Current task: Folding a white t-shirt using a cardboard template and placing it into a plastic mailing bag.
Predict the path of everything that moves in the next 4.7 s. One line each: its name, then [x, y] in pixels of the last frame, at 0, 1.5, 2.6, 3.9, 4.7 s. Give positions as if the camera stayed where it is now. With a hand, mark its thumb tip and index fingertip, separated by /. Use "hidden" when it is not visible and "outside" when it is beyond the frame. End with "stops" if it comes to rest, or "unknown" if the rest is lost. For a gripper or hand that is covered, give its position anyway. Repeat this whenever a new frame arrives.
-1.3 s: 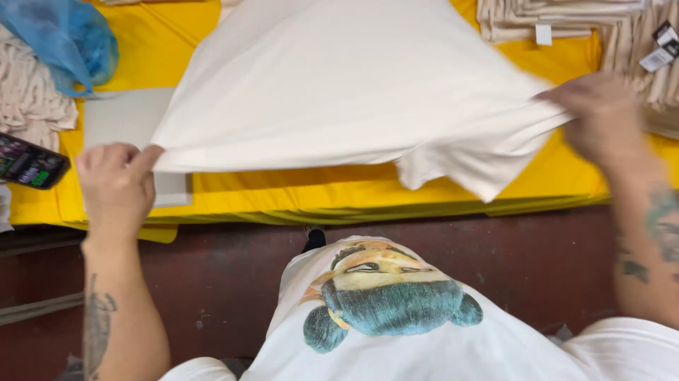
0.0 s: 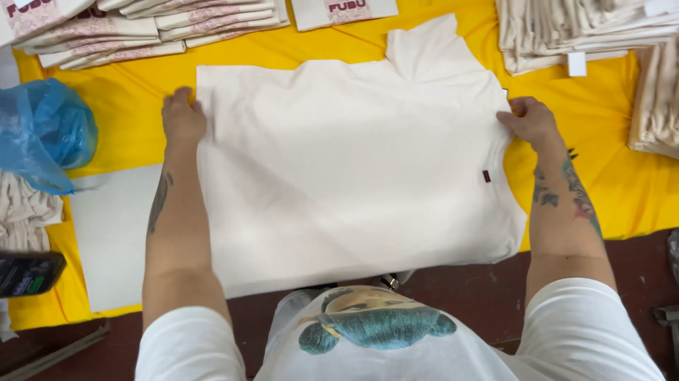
cream-white t-shirt: [355, 175] [356, 145] stops
grey cardboard template sheet: [119, 235] [135, 227] [432, 196] [502, 173] [482, 168]
left hand: [198, 103]/[190, 93] [195, 229]/[167, 218] [409, 248]/[416, 235] [480, 128]/[497, 112] [478, 124]/[493, 110]
right hand: [502, 115]/[515, 108] [443, 187]/[455, 169] [471, 217]/[460, 208] [507, 202]/[511, 194] [459, 170]/[474, 149]

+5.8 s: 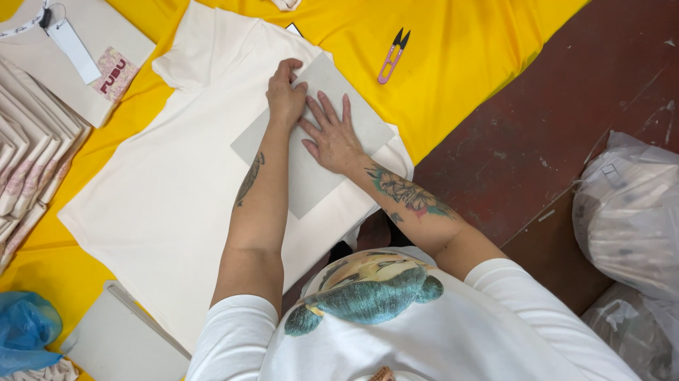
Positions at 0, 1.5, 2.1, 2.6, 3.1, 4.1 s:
cream-white t-shirt: [221, 175] [246, 227] [275, 217] [272, 211] [284, 210] [257, 217]
grey cardboard template sheet: [311, 135] [324, 146] hidden hidden hidden hidden
left hand: [301, 86]/[300, 67] [294, 157]/[288, 137] [250, 183]/[253, 173] [139, 308]/[141, 305] [136, 271]/[123, 279] [316, 69]/[312, 73]
right hand: [303, 141]/[297, 117] [313, 136]/[304, 113] [328, 124]/[319, 105] [324, 114]/[338, 123] [356, 111]/[339, 91] [331, 112]/[332, 84]

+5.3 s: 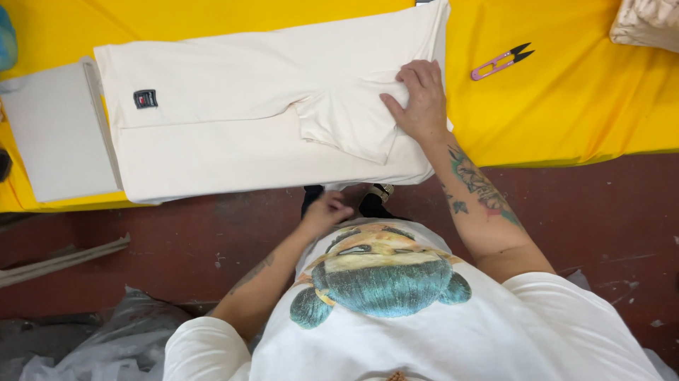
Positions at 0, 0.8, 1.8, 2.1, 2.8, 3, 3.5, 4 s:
cream-white t-shirt: [281, 111] [275, 91] [281, 102] [269, 102] [267, 94] [269, 103] [268, 101] [259, 93]
left hand: [349, 206]/[338, 194] [326, 71]/[348, 65] [199, 185]/[198, 165] [98, 116]/[83, 103] [153, 84]/[145, 68] [302, 50]/[292, 47] [350, 69]/[355, 58] [386, 53]/[385, 51]
right hand: [384, 90]/[399, 81] [402, 103]/[401, 83] [412, 66]/[418, 60] [416, 64]/[426, 59] [414, 63]/[421, 67] [409, 65]/[418, 67] [414, 52]/[423, 59] [396, 75]/[409, 50]

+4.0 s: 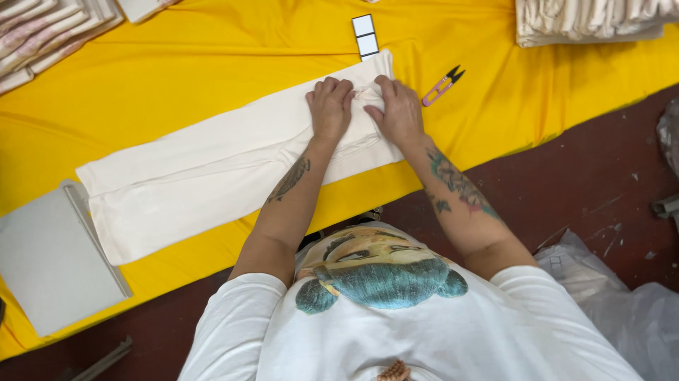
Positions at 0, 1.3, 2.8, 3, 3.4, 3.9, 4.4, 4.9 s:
cream-white t-shirt: [249, 159] [248, 158] [378, 109] [377, 104] [380, 107] [383, 115] [410, 104] [267, 152]
left hand: [353, 92]/[351, 91] [112, 197]/[97, 187] [337, 172]/[333, 168] [334, 173]/[334, 171] [346, 183]/[354, 170] [311, 148]/[303, 135] [310, 133]/[337, 111] [185, 211]/[178, 200]
right hand: [369, 109]/[375, 86] [299, 209]/[297, 171] [459, 127]/[479, 118] [471, 118]/[487, 112] [492, 94]/[500, 91] [382, 134]/[396, 108] [451, 81]/[428, 79] [369, 117]/[375, 126]

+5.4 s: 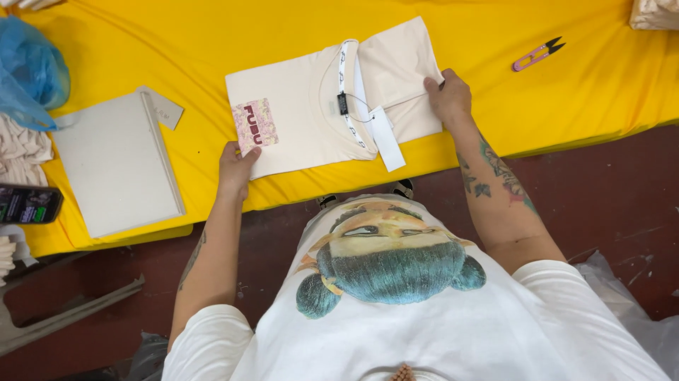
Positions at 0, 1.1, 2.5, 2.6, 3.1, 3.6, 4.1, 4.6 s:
cream-white t-shirt: [337, 104] [338, 104] [336, 93] [337, 91] [337, 101] [320, 106] [304, 107] [299, 105]
left hand: [257, 147]/[247, 142] [232, 119]/[227, 112] [374, 124]/[375, 126] [377, 123]/[377, 125] [357, 86]/[340, 70] [334, 79]/[330, 88] [325, 70]/[327, 74] [351, 136]/[359, 131]
right hand: [430, 79]/[440, 77] [435, 77]/[445, 79] [373, 131]/[387, 113] [371, 134]/[385, 115] [375, 122]/[393, 97] [368, 76]/[360, 64] [351, 110]/[333, 76] [326, 103]/[345, 106]

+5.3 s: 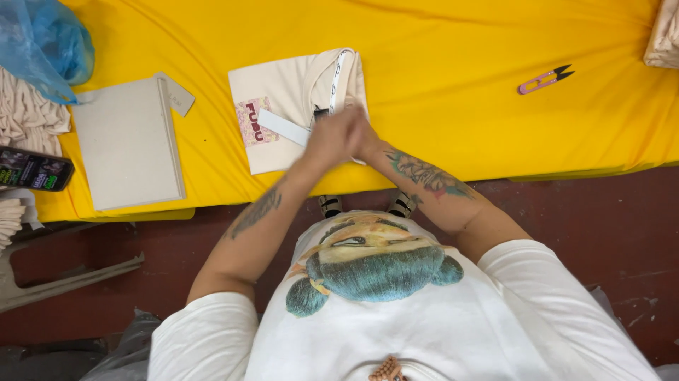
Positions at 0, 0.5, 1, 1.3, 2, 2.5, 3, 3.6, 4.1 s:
cream-white t-shirt: [299, 111] [301, 106] [301, 105] [316, 104] [371, 118] [381, 114] [384, 117] [386, 121] [385, 124]
left hand: [364, 121]/[359, 112] [347, 41]/[342, 50] [361, 55]/[360, 54] [341, 40]/[336, 37] [302, 141]/[301, 135] [304, 96]/[307, 96] [390, 49]/[381, 36] [404, 66]/[391, 64] [387, 46]/[392, 59]
right hand: [336, 107]/[330, 91] [324, 102]/[318, 86] [329, 77]/[328, 74] [385, 97]/[385, 95] [359, 106]/[368, 77] [336, 170]/[341, 136] stops

